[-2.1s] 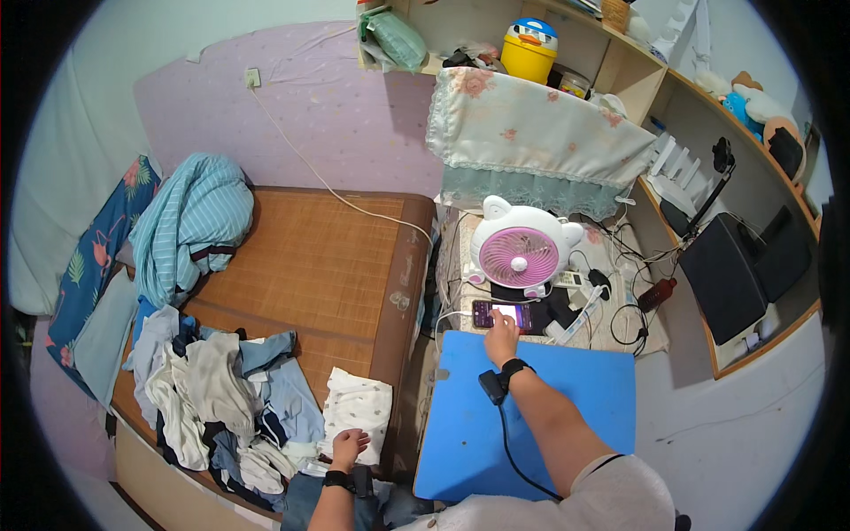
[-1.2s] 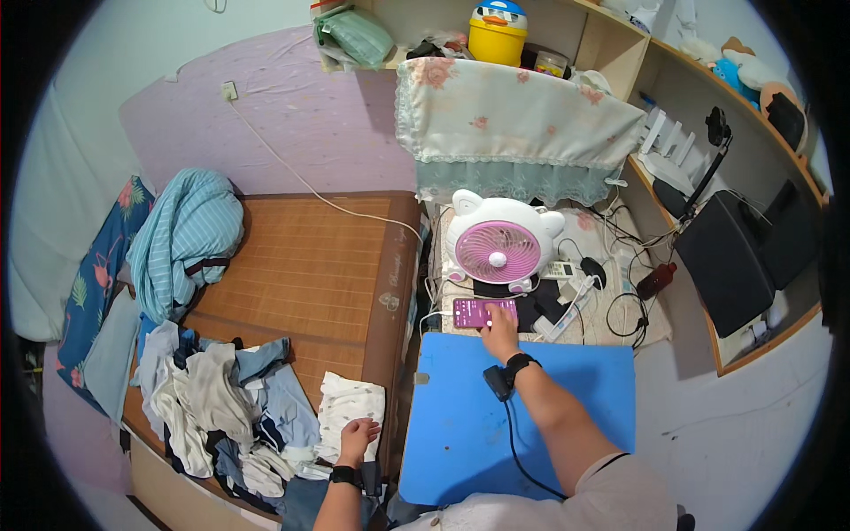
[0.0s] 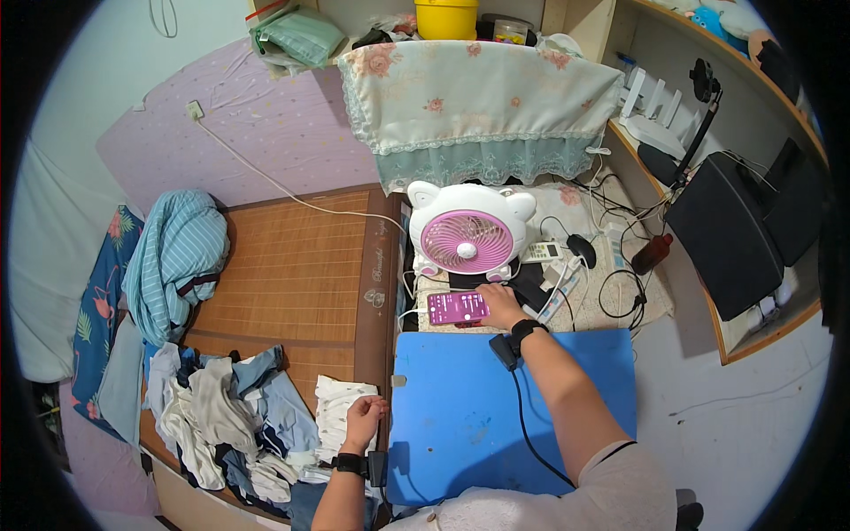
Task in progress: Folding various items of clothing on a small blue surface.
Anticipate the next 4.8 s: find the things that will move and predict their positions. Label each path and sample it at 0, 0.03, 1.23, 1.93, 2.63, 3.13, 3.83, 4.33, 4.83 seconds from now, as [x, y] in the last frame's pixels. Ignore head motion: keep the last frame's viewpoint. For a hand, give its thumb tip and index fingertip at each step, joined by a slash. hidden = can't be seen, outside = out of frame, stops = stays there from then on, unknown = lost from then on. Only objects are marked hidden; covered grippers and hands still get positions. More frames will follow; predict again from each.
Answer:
left hand: [378, 400]/[381, 396] [378, 400]/[381, 396] [379, 406]/[381, 402] [377, 407]/[380, 405] [372, 411]/[375, 408] [368, 417]/[370, 414] [355, 443]/[357, 439] [328, 431]/[332, 431] [251, 436]/[248, 443]
right hand: [485, 317]/[478, 286] [486, 316]/[479, 286] [483, 321]/[480, 288] [482, 321]/[479, 287] [473, 320]/[469, 288] [475, 319]/[468, 287] [458, 319]/[461, 291] [401, 336]/[395, 323] [332, 427]/[333, 422]

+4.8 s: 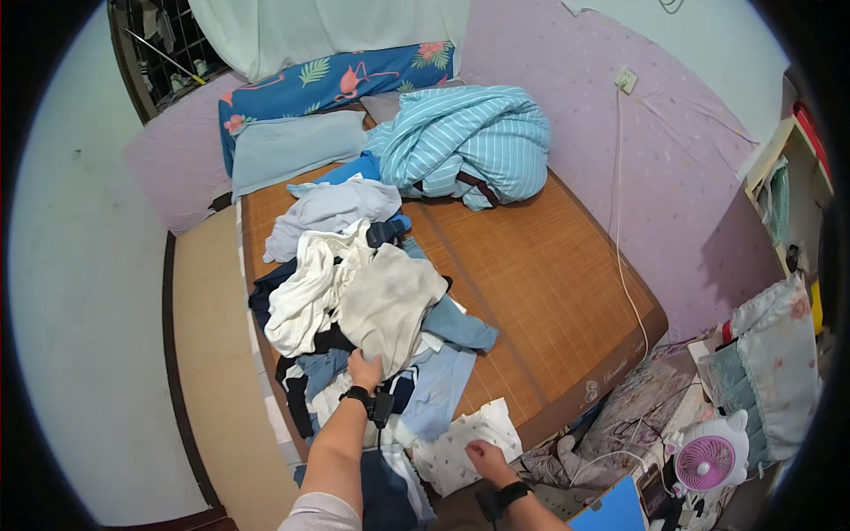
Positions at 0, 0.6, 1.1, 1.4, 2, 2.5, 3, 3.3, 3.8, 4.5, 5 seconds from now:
light beige shorts: [388, 303] [455, 339] [604, 461] [630, 519] outside outside outside outside outside outside outside
left hand: [376, 354]/[360, 350] [487, 367]/[491, 364] [556, 456]/[560, 435] [661, 488]/[670, 480] unknown
right hand: [467, 446]/[469, 441] [485, 396]/[491, 378] [633, 471]/[623, 466] outside/[661, 524] outside outside outside outside outside outside outside

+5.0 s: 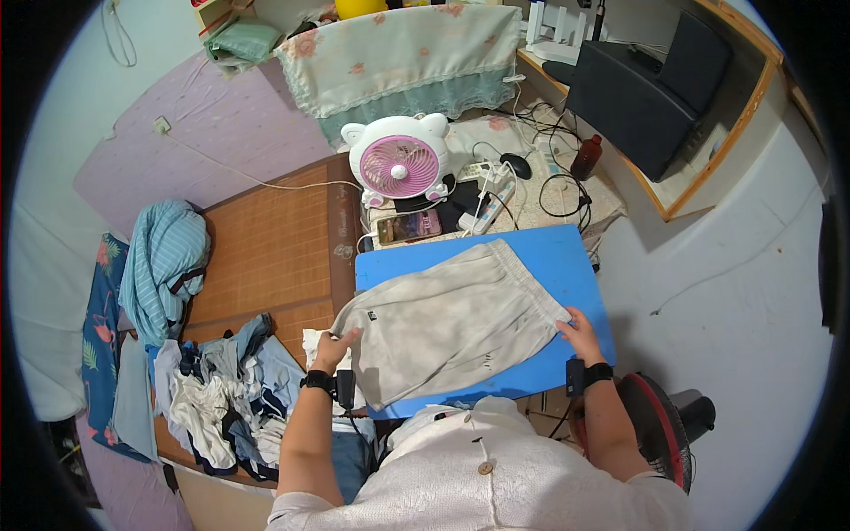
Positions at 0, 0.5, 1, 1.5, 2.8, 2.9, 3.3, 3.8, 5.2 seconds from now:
light beige shorts: [445, 323] [447, 323] [454, 324] [465, 327] [416, 317] [415, 317] [422, 320] [420, 327] [288, 303]
left hand: [358, 328]/[342, 331] [359, 354]/[355, 358] [410, 294]/[398, 278] [511, 282]/[505, 250] [368, 271]/[361, 265] [369, 266]/[364, 261] [417, 268]/[408, 252] [437, 291]/[425, 267] [255, 268]/[256, 246]
right hand: [563, 317]/[569, 306] [557, 335]/[561, 315] [549, 332]/[545, 321] [543, 344]/[552, 343] [480, 260]/[477, 249] [473, 257]/[473, 249] [454, 256]/[456, 252] [440, 278]/[440, 265] [325, 286]/[325, 255]

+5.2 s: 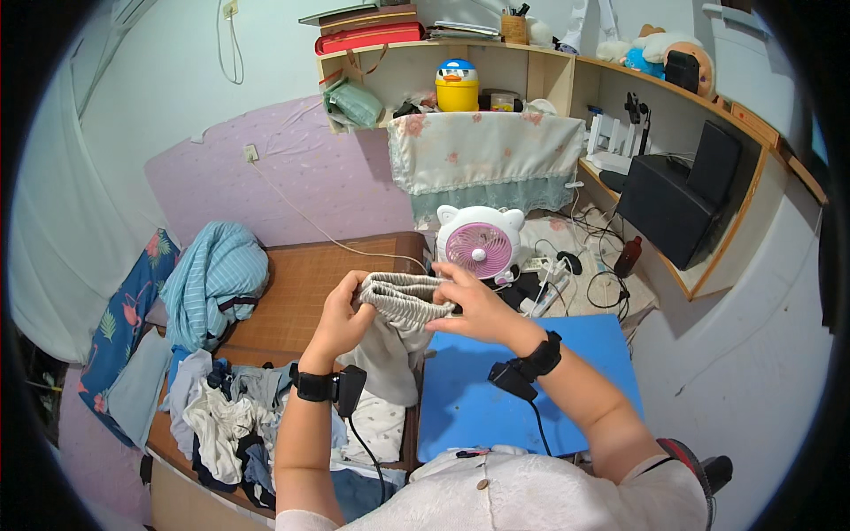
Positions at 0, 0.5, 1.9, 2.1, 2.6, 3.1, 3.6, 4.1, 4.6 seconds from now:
light beige shorts: [396, 332] [415, 337] [420, 344] [455, 364] [545, 385] [536, 383] [534, 392] stops
left hand: [372, 297]/[377, 279] [385, 293]/[391, 274] [343, 326]/[343, 328] [383, 328]/[383, 329] [497, 348]/[498, 336] [464, 386]/[450, 388] [472, 407]/[457, 402] [473, 367]/[472, 353] [473, 344]/[465, 338]
right hand: [434, 322]/[439, 298] [446, 305]/[463, 297] [494, 314]/[500, 311] [535, 341]/[544, 344] [619, 395]/[631, 389] [609, 393]/[626, 381] [611, 398]/[624, 385] [571, 401]/[577, 385] [578, 405]/[582, 392]

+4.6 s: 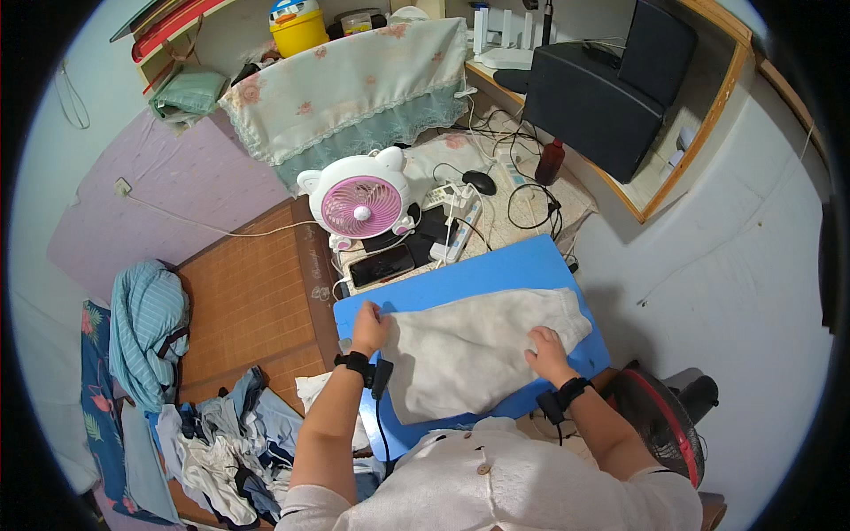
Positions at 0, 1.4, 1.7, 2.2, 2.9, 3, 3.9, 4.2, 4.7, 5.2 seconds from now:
light beige shorts: [474, 350] [470, 334] [469, 333] [470, 331] [472, 334] [473, 333] [464, 322] [450, 327] [436, 336] [426, 325]
left hand: [391, 314]/[380, 309] [393, 388]/[395, 353] [390, 386]/[372, 368] [387, 381]/[376, 380] [436, 353]/[430, 329] [459, 352]/[454, 322] [481, 358]/[478, 329] [476, 363]/[464, 341] [412, 332]/[418, 335] [369, 333]/[379, 337]
right hand: [529, 348]/[530, 332] [490, 353]/[489, 328] [473, 377]/[475, 359] [470, 380]/[464, 373] [559, 320]/[568, 305] [568, 318]/[584, 303] [550, 302]/[543, 302] [519, 290]/[513, 293] [446, 289]/[462, 302] [402, 338]/[411, 329]

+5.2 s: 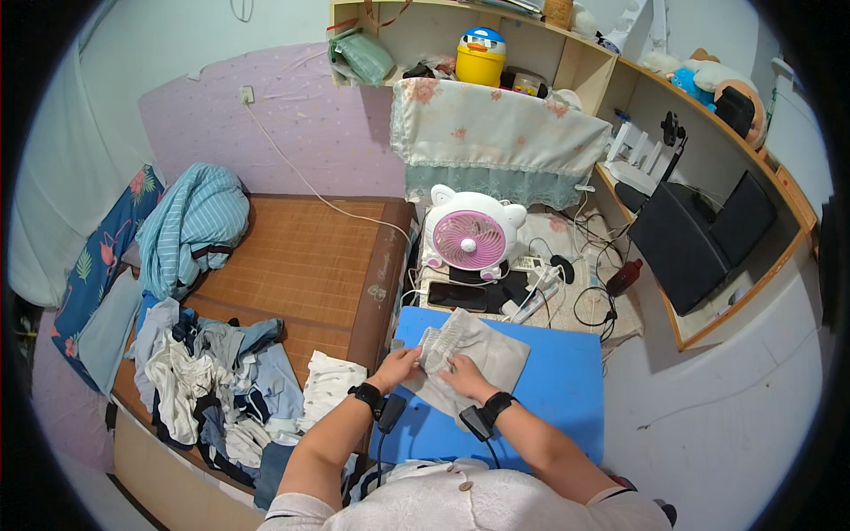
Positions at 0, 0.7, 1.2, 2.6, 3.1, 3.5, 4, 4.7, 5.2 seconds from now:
light beige shorts: [467, 362] [472, 370] [465, 369] [445, 399] [448, 401] [448, 400] [449, 398] [446, 403] [443, 403]
left hand: [420, 345]/[422, 354] [454, 355]/[449, 348] [432, 352]/[423, 346] [423, 387]/[409, 367] [431, 374]/[418, 361] [434, 377]/[428, 359] [435, 372]/[424, 357] [414, 389]/[400, 385] [398, 415]/[388, 412]
right hand: [441, 364]/[450, 360] [484, 373]/[487, 364] [496, 376]/[499, 368] [467, 380]/[475, 380] [472, 387]/[474, 371] [472, 395]/[476, 383] [483, 383]/[491, 376] [485, 398]/[496, 399] [485, 415]/[492, 412]

